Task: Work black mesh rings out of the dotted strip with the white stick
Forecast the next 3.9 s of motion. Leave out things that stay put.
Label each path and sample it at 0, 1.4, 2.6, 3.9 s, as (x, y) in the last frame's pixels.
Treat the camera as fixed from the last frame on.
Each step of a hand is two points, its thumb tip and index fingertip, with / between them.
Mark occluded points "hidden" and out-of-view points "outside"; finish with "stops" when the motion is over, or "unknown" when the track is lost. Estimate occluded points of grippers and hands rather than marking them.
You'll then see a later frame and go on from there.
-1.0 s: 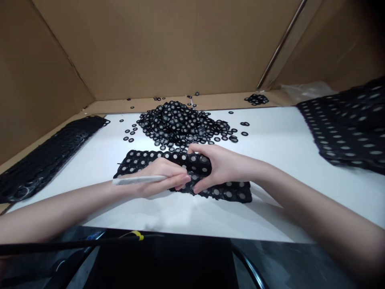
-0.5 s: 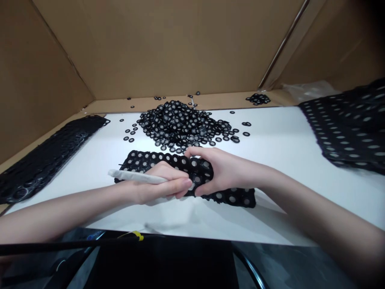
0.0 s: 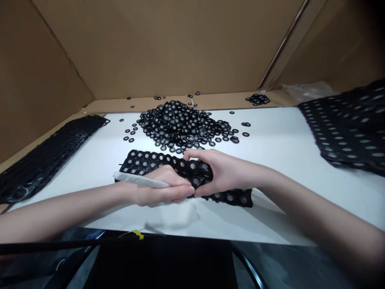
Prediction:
white stick: (153, 183) (159, 160) (153, 153) (165, 147)
black dotted strip: (185, 177) (190, 176) (191, 177) (193, 177)
left hand: (193, 188)/(170, 201) (188, 156)/(175, 169) (185, 150)/(172, 169) (197, 152)/(188, 169)
right hand: (195, 194)/(182, 166) (197, 162)/(196, 160) (195, 164)/(198, 162) (210, 175)/(206, 185)

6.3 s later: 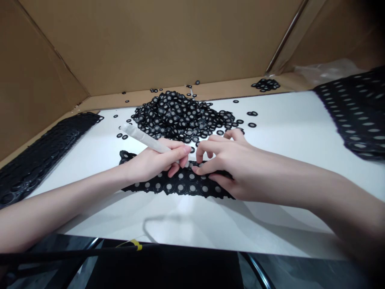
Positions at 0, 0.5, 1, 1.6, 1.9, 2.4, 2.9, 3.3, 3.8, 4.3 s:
white stick: (154, 144) (154, 144) (154, 145) (137, 151) (137, 151) (138, 149) (137, 174) (138, 166) (151, 127) (147, 127)
left hand: (193, 147)/(184, 168) (192, 147)/(182, 168) (191, 146)/(183, 168) (176, 141)/(173, 164) (174, 140)/(172, 164) (172, 135)/(170, 158) (179, 160)/(176, 159) (180, 154)/(185, 166) (186, 146)/(185, 152) (186, 151)/(185, 158)
right hand: (210, 172)/(206, 183) (211, 173)/(207, 184) (209, 173)/(207, 180) (198, 158)/(196, 165) (200, 159)/(201, 170) (200, 154)/(199, 169) (199, 156)/(200, 168) (204, 168)/(201, 176) (206, 176)/(201, 181) (205, 176)/(202, 182)

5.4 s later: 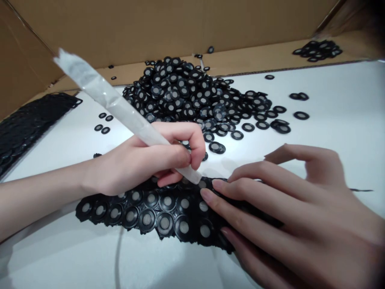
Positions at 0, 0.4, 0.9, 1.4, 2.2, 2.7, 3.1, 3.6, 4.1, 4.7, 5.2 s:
white stick: (128, 117) (123, 113) (112, 109) (126, 112) (116, 148) (132, 140) (136, 143) (130, 122) (130, 122) (131, 123) (130, 116)
left hand: (193, 156)/(191, 169) (189, 164)/(188, 176) (203, 164)/(190, 184) (194, 165)/(188, 178) (179, 155)/(180, 169) (184, 154)/(185, 165) (192, 155)/(192, 168) (169, 132)/(168, 135) (171, 135)/(172, 140) (171, 133)/(172, 138) (157, 116)/(156, 120)
right hand: (230, 211)/(217, 211) (230, 215)/(217, 212) (233, 211)/(212, 209) (233, 214)/(216, 214) (211, 162)/(207, 170) (211, 163)/(209, 165) (206, 165)/(218, 167) (209, 164)/(194, 168) (219, 160)/(195, 166) (209, 162)/(200, 167) (208, 161)/(195, 175)

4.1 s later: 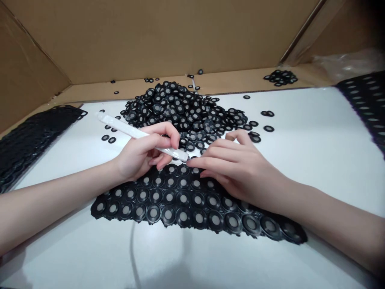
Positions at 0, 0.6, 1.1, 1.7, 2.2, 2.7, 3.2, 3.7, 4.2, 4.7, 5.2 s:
white stick: (142, 136) (143, 137) (142, 131) (141, 132) (144, 137) (155, 205) (170, 190) (179, 179) (180, 181) (179, 189) (179, 209)
black mesh ring: hidden hidden hidden hidden (208, 173) (210, 170) (211, 168) (211, 165) (212, 164) (208, 166) (207, 169)
left hand: (172, 145)/(173, 149) (173, 144)/(174, 147) (162, 131)/(161, 134) (166, 134)/(162, 138) (179, 141)/(178, 144) (194, 167)/(201, 170) (188, 158)/(198, 162) (200, 172)/(196, 166) (199, 171)/(190, 175) (202, 172)/(206, 164) (200, 174)/(204, 172)
right hand: (209, 164)/(191, 169) (202, 166)/(194, 170) (201, 165)/(191, 177) (201, 164)/(203, 177) (212, 174)/(216, 176) (211, 177)/(214, 164) (197, 172)/(201, 172) (216, 168)/(212, 159) (219, 162)/(221, 152) (208, 171)/(216, 158) (208, 181)/(215, 156)

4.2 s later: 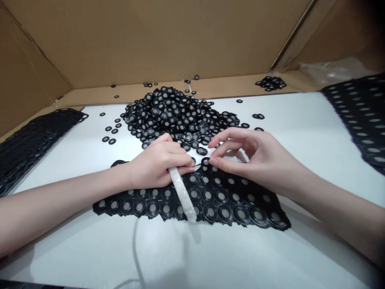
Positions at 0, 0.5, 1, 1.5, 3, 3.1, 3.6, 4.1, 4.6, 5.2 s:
white stick: (177, 178) (175, 184) (174, 202) (173, 206) (173, 213) (173, 213) (173, 210) (173, 238) hidden hidden
black dotted strip: (188, 193) (189, 194) (205, 238) stops
black mesh ring: (206, 162) (201, 163) (201, 165) (201, 167) (203, 167) (203, 167) (202, 167) (226, 176) hidden hidden
left hand: (194, 169)/(186, 173) (196, 168)/(200, 161) (193, 170)/(197, 168) (192, 172)/(202, 174) (195, 175)/(198, 172) (195, 175)/(198, 174) (195, 170)/(194, 172) (208, 193)/(227, 183) unknown
right hand: (212, 159)/(214, 151) (201, 167)/(209, 156) (201, 176)/(208, 154) (200, 178)/(208, 158) (202, 178)/(195, 163) (202, 176)/(194, 162) (203, 175)/(195, 162) (223, 191)/(215, 169) unknown

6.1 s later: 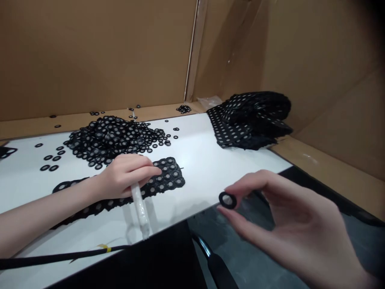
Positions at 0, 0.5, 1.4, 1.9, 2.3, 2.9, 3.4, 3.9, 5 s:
white stick: (138, 199) (131, 198) (165, 217) (162, 195) (178, 187) (60, 159) (67, 182) (85, 180) (88, 175)
black mesh ring: (227, 200) (212, 220) (180, 183) (183, 187) (213, 182) (183, 179) (141, 171) (139, 169) (140, 173)
left hand: (150, 173)/(161, 175) (144, 174)/(155, 173) (179, 186)/(178, 180) (176, 171)/(173, 176) (194, 178)/(193, 183) (139, 142)/(149, 156) (111, 174)/(122, 185) (123, 168)/(127, 181) (128, 168)/(125, 181)
right hand: (219, 207)/(229, 201) (207, 230)/(214, 220) (178, 188)/(185, 182) (181, 192)/(195, 183) (204, 190)/(223, 177) (177, 186)/(173, 177) (142, 175)/(134, 171) (138, 172)/(134, 170) (141, 176)/(136, 174)

